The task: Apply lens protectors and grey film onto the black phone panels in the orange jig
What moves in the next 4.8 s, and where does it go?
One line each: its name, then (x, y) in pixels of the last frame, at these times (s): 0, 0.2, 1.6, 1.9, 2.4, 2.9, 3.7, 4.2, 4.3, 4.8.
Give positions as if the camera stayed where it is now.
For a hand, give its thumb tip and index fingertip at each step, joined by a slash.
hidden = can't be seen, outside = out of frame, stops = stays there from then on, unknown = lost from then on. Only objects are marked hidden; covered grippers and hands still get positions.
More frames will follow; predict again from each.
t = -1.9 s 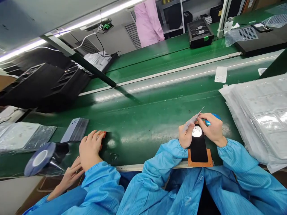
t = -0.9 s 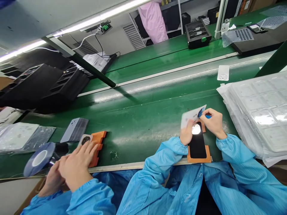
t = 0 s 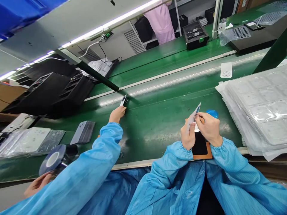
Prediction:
white phone back cover with grey inner side: (193, 117) (194, 116) (192, 130) (192, 132) (190, 130) (192, 130) (194, 107) (185, 111) (184, 112) (185, 104)
round white lens protector: (197, 127) (197, 127) hidden hidden hidden hidden hidden hidden hidden (180, 113)
round blue protective film: (198, 109) (199, 109) (210, 114) stops
left hand: (193, 123)/(194, 115) (194, 123)/(195, 116) (191, 137)/(194, 132) (191, 136)/(193, 132) (192, 138)/(194, 133) (192, 142)/(194, 134) (188, 115)/(186, 112) (190, 118)/(191, 118) (191, 119)/(192, 119) (194, 117)/(193, 119)
right hand: (198, 116)/(195, 116) (198, 115)/(195, 117) (207, 132)/(199, 131) (204, 133)/(197, 127) (204, 135)/(195, 127) (206, 139)/(197, 130) (200, 110)/(196, 111) (204, 108)/(194, 110) (202, 110)/(192, 111) (192, 114)/(194, 112)

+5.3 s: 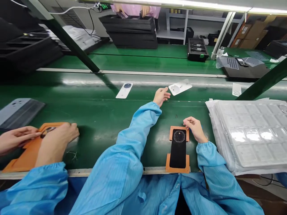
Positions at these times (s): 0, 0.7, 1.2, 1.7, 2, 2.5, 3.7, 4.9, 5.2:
left hand: (169, 90)/(168, 93) (172, 110)/(173, 111) (172, 110)/(173, 111) (172, 110)/(173, 111) (173, 110)/(173, 111) (172, 110)/(173, 111) (175, 110)/(175, 111) unknown
right hand: (184, 120)/(184, 123) (175, 130)/(176, 133) (175, 130)/(176, 133) (175, 130)/(176, 133) (175, 130)/(176, 133) (175, 130)/(176, 133) (175, 131)/(177, 132) (172, 130)/(173, 131) (208, 170)/(203, 162)

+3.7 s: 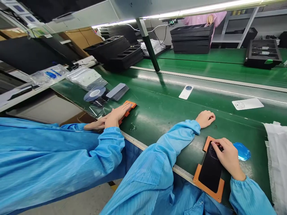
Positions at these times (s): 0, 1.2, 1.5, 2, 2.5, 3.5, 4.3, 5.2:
white phone back cover with grey inner side: (186, 91) hidden hidden hidden (207, 109) (195, 122) (199, 127) (210, 135)
round blue protective film: (189, 88) hidden hidden hidden (214, 111) (201, 129) (204, 138) (218, 136)
right hand: (213, 143)/(213, 144) (208, 140)/(209, 142) outside/(263, 212) unknown

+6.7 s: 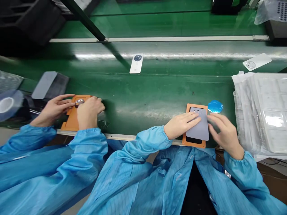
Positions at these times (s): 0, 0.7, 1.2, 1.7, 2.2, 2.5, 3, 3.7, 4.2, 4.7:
white phone back cover with grey inner side: (198, 124) (196, 126) (196, 125) (223, 94) (216, 102) (216, 100) (218, 92) (209, 60) (221, 61) (221, 61)
round white lens protector: hidden hidden hidden hidden hidden hidden (202, 101) (208, 79) (213, 62) (213, 62)
left hand: (192, 124)/(200, 120) (190, 122)/(195, 118) (187, 131)/(194, 123) (200, 106)/(198, 96) (202, 107)/(203, 106) (200, 105)/(200, 105) (203, 104)/(194, 106) (195, 68)/(187, 71) (186, 79)/(186, 79) (187, 78)/(187, 79)
right hand: (211, 123)/(208, 116) (201, 123)/(196, 112) (203, 133)/(198, 120) (220, 100)/(222, 98) (215, 99)/(216, 100) (211, 99)/(213, 102) (200, 104)/(204, 104) (199, 101)/(198, 102) (194, 105)/(194, 108) (191, 107)/(190, 107)

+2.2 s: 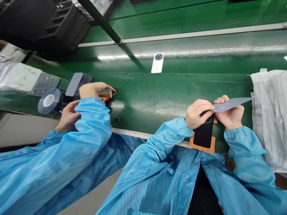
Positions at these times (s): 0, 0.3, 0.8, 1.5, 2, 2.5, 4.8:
white phone back cover with grey inner side: (230, 105) (229, 103) (233, 93) (229, 55) (245, 57) stops
white phone back cover with grey inner side: (157, 63) (157, 63) (157, 63) (157, 63) (157, 63) (157, 63) (205, 49)
round white lens protector: hidden hidden (213, 103) (225, 79) (235, 59) stops
round blue protective film: (159, 57) (159, 57) (159, 57) (159, 57) (159, 57) (159, 57) (212, 38)
left hand: (213, 110)/(214, 109) (211, 108)/(211, 108) (214, 107)/(204, 108) (207, 66)/(198, 70) (197, 78)/(197, 78) (198, 77)/(198, 78) (199, 57)/(195, 57)
right hand: (229, 101)/(229, 102) (224, 101)/(226, 104) (210, 106)/(215, 106) (209, 103)/(208, 103) (204, 107)/(203, 110) (201, 108)/(200, 109) (226, 134)/(225, 132)

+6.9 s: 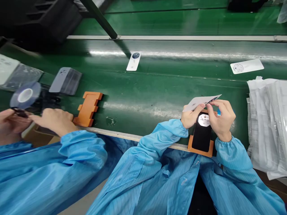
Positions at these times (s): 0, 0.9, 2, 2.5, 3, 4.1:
white phone back cover with grey inner side: (202, 103) (207, 106) (191, 90) (207, 132) (207, 132) (204, 133)
round blue protective film: (213, 100) hidden (225, 112) stops
left hand: (204, 104)/(206, 101) (207, 111)/(212, 103) (189, 90)/(190, 88) (200, 129)/(209, 126) (200, 131)/(207, 127) (196, 129)/(201, 123)
right hand: (209, 105)/(209, 105) (213, 106)/(211, 106) (232, 114)/(234, 117) (220, 134)/(214, 126) (219, 136)/(210, 128) (212, 133)/(207, 123)

